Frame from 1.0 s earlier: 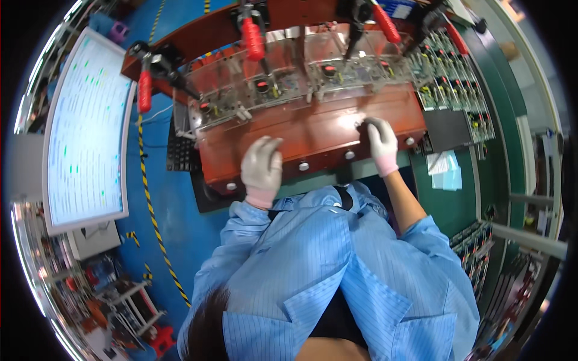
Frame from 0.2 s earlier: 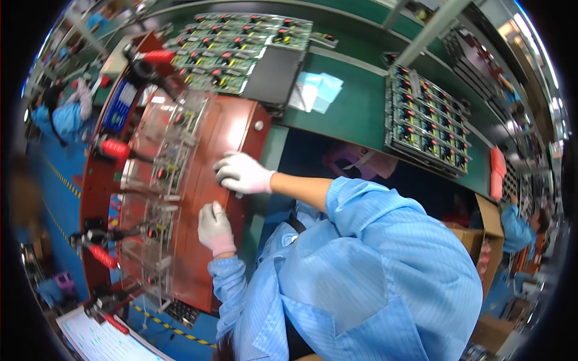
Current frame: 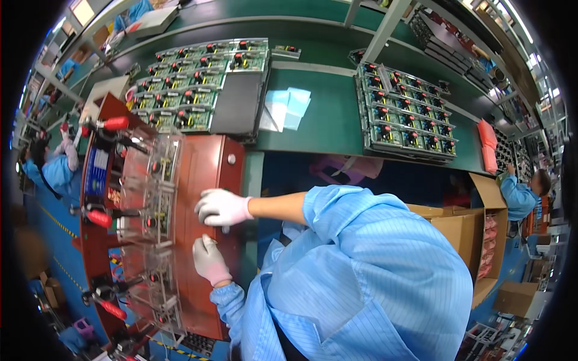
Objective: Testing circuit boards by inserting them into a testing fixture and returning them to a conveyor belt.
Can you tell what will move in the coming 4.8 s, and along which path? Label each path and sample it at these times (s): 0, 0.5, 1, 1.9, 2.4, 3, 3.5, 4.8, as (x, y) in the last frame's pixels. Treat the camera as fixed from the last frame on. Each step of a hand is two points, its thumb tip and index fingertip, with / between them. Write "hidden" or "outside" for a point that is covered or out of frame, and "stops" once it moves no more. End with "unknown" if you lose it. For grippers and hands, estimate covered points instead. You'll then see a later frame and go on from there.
green circuit board in metal frame: (285, 51) (285, 51) (292, 54) (257, 39) (240, 85) (241, 77) stops
left hand: (206, 237)/(212, 244) (202, 204)/(214, 216) (196, 205)/(210, 217) (197, 207)/(210, 217) (198, 207)/(212, 216) (202, 207)/(211, 218) (209, 202)/(215, 213) (210, 199)/(209, 204)
right hand: (207, 221)/(207, 220) (258, 112)/(252, 122) (289, 54)/(281, 67) (267, 42)/(274, 51) (246, 75)/(256, 72) (237, 65)/(240, 70) (210, 194)/(213, 194) (188, 184)/(197, 194)

